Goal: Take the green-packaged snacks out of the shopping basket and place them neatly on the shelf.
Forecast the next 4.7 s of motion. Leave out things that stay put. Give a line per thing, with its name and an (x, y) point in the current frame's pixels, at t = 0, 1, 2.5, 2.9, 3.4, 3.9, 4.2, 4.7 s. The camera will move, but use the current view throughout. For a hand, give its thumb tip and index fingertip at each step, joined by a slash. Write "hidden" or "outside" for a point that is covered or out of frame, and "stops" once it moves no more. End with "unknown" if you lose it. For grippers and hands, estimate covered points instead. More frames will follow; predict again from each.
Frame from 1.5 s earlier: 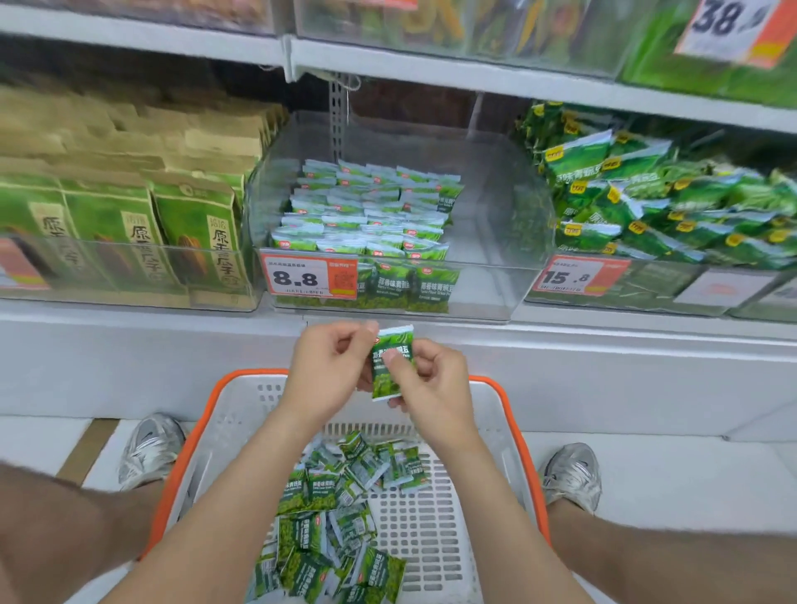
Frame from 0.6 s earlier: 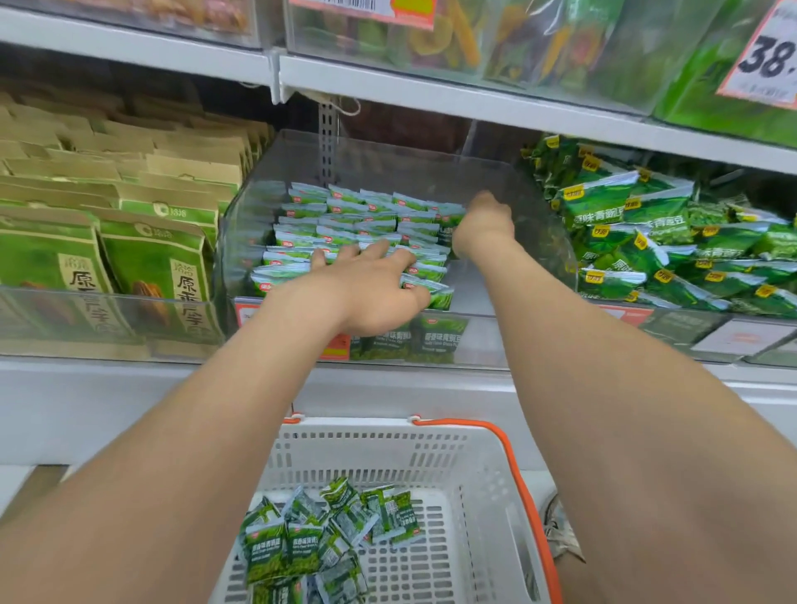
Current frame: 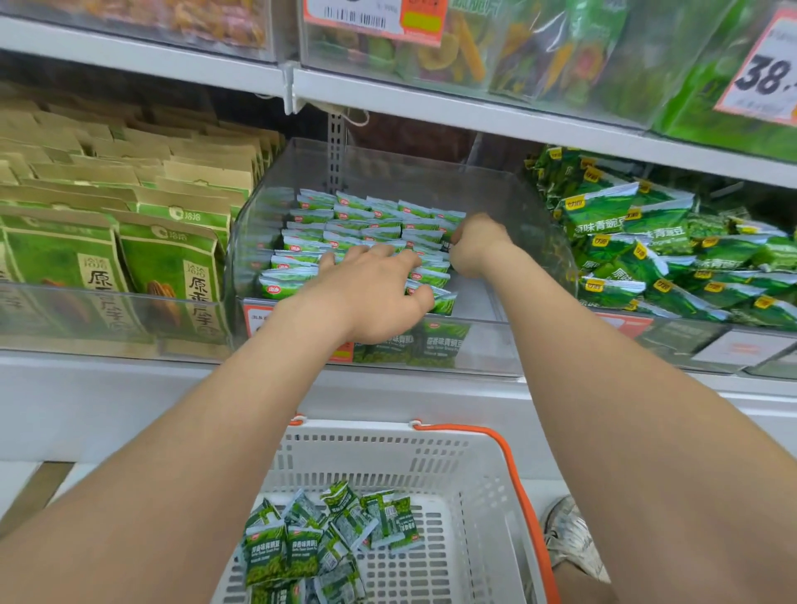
small green pea snack packet: (451, 230) (459, 249) (459, 249) hidden hidden hidden hidden hidden
small green pea snack packet: outside outside (411, 422) (493, 231) (460, 248) (452, 240) (461, 251) (460, 252)
left hand: (428, 287)/(420, 259) (358, 601)/(339, 592) (375, 422)/(392, 419) (409, 280)/(406, 273) (405, 287)/(387, 272) (404, 288)/(388, 273) (410, 286)/(399, 283) (418, 430)/(415, 427)
right hand: (463, 252)/(468, 241) outside (408, 429)/(400, 413) (490, 238)/(498, 229) (476, 249)/(490, 228) (473, 256)/(484, 235) (484, 269)/(486, 270) (448, 430)/(441, 437)

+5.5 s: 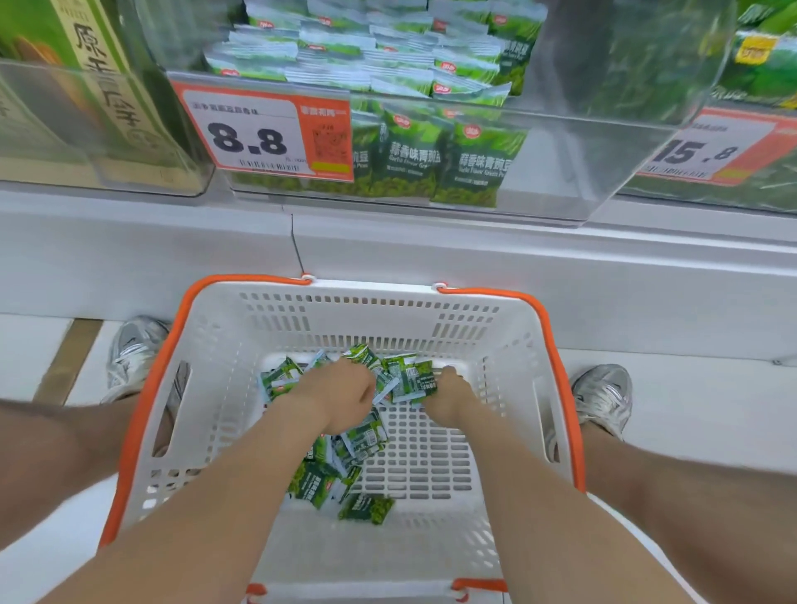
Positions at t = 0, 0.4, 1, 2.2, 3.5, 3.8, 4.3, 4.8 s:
small green pea snack packet: (421, 380) (402, 377) (382, 398) (456, 106) (509, 40) stops
small green pea snack packet: hidden hidden hidden (402, 402) (402, 402) (402, 402) (402, 402) (385, 380)
left hand: (359, 392)/(355, 407) (358, 393)/(356, 405) (338, 390)/(337, 398) (310, 3)/(351, 96) (415, 35)/(390, 84) (438, 33)/(423, 31) (386, 341)/(387, 346) (340, 388)/(333, 403)
right hand: (423, 400)/(443, 378) (406, 404)/(418, 375) (394, 403)/(393, 395) (437, 49)/(518, 146) (529, 56)/(530, 42) outside (429, 341)/(419, 343) (402, 402)/(391, 352)

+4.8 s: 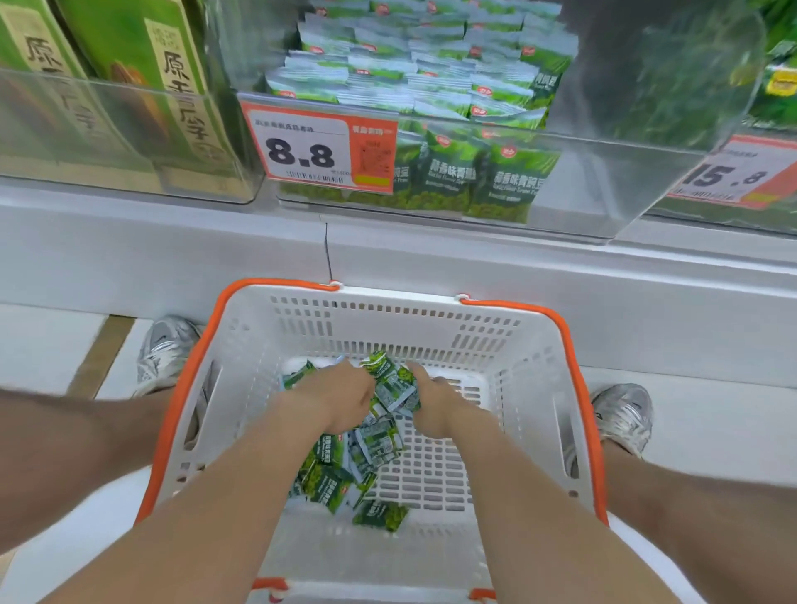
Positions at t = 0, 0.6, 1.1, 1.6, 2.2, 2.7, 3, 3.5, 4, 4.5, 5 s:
small green pea snack packet: (403, 389) (414, 372) (421, 344) (490, 188) (563, 65) (542, 83) (550, 75) (554, 84) stops
small green pea snack packet: (380, 514) (380, 514) (380, 514) (380, 514) (380, 514) (380, 514) (380, 514) (380, 514) (380, 514) (366, 520) (402, 387)
left hand: (361, 394)/(353, 408) (376, 376)/(387, 362) (407, 384)/(395, 359) (454, 230)/(452, 248) (494, 171)/(457, 138) (490, 177)/(457, 138) (489, 177)/(457, 135) (471, 221)/(480, 221) (372, 436)/(368, 441) (338, 442)/(343, 440) (388, 384)/(385, 397)
right hand: (419, 411)/(409, 361) (419, 392)/(419, 362) (432, 356)/(436, 347) (492, 205)/(500, 196) (600, 80)/(616, 49) (554, 91)/(611, 37) (592, 96)/(614, 14) (516, 227)/(502, 237) (429, 499)/(413, 488) (389, 524)/(393, 530) (389, 415)/(403, 359)

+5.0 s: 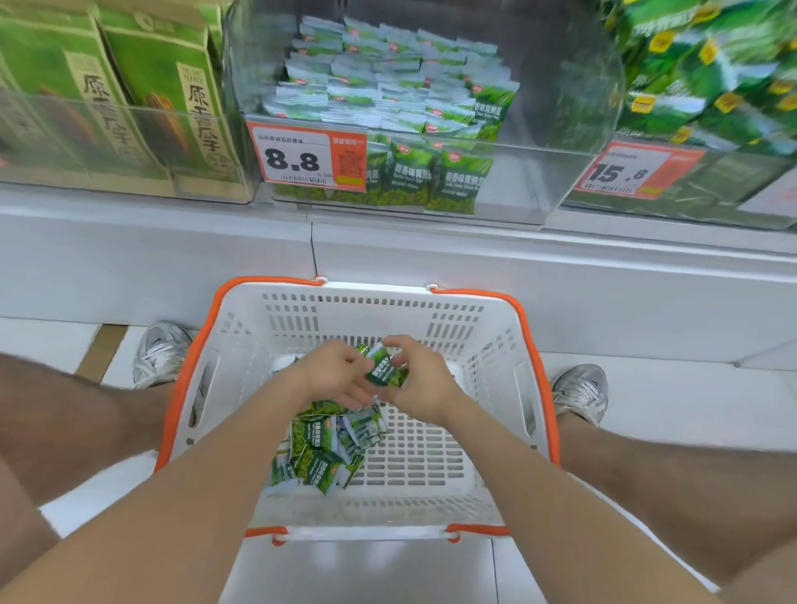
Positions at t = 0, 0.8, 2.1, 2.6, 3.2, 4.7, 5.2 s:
small green pea snack packet: (384, 366) (405, 297) (491, 116) (493, 109) (497, 98) stops
small green pea snack packet: hidden (377, 375) (377, 375) (377, 375) (377, 375) (382, 344) (398, 299)
left hand: (371, 363)/(369, 376) (384, 273)/(389, 307) (398, 101)/(387, 132) (386, 106)/(399, 102) (355, 334)/(360, 333) (374, 326)/(375, 327) (372, 262)/(379, 275)
right hand: (373, 389)/(383, 341) (394, 298)/(396, 310) (497, 112)/(530, 83) (526, 91)/(507, 84) (403, 319)/(403, 325) (392, 361)/(407, 348) (386, 287)/(411, 303)

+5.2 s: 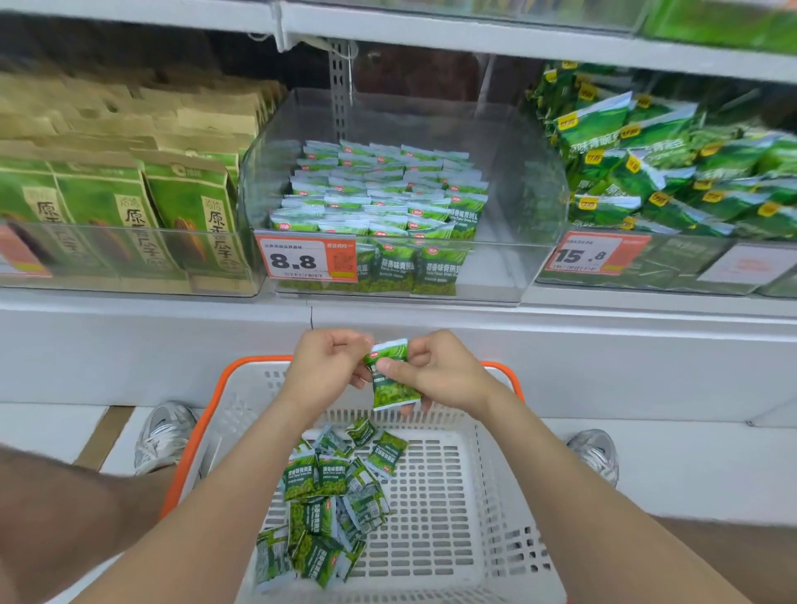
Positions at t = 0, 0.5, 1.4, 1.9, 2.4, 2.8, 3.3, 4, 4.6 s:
small green pea snack packet: (392, 374) (494, 135) (460, 214) (465, 217) (469, 220) (469, 220) (469, 220) (469, 220) hidden
small green pea snack packet: (366, 507) (366, 507) (366, 507) (366, 507) (366, 507) (375, 500) (391, 447) (401, 386) (481, 192)
left hand: (366, 341)/(373, 352) (402, 219)/(404, 205) (418, 220)/(401, 249) (413, 238)/(414, 235) (355, 475)/(347, 478) (343, 535)/(390, 501) (395, 457)/(383, 470) (392, 345)/(387, 378) (419, 219)/(420, 220)
right hand: (379, 365)/(404, 377) (486, 131)/(503, 183) (478, 211)/(485, 194) (468, 221)/(457, 229) (425, 451)/(425, 453) (416, 459)/(415, 462) (421, 456)/(409, 442) (397, 390)/(396, 382) (486, 188)/(486, 170)

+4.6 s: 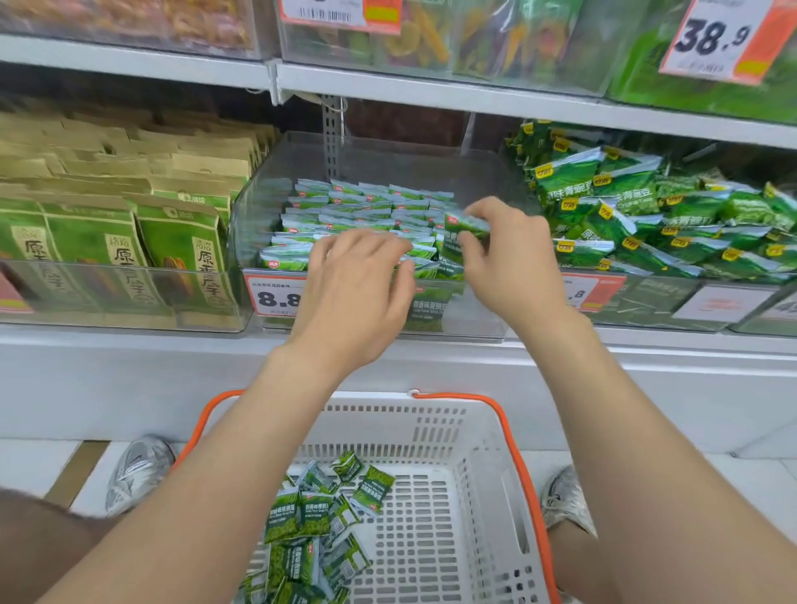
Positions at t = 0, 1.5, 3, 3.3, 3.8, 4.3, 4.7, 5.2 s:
small green pea snack packet: (463, 237) (452, 270) (452, 270) (452, 270) hidden hidden hidden hidden
small green pea snack packet: hidden hidden (379, 437) (387, 407) (462, 237) (450, 272) (450, 269) (454, 277)
left hand: (404, 263)/(405, 261) (358, 417)/(364, 417) (381, 472)/(390, 455) (389, 438)/(395, 421) (396, 271)/(383, 274) (401, 273)/(390, 289) (400, 272)/(389, 289) (378, 389)/(374, 382)
right hand: (468, 232)/(468, 215) (394, 447)/(395, 442) (391, 420)/(379, 416) (382, 406)/(392, 412) (471, 230)/(464, 215) (467, 274)/(457, 264) (462, 245)/(451, 243) (386, 375)/(390, 377)

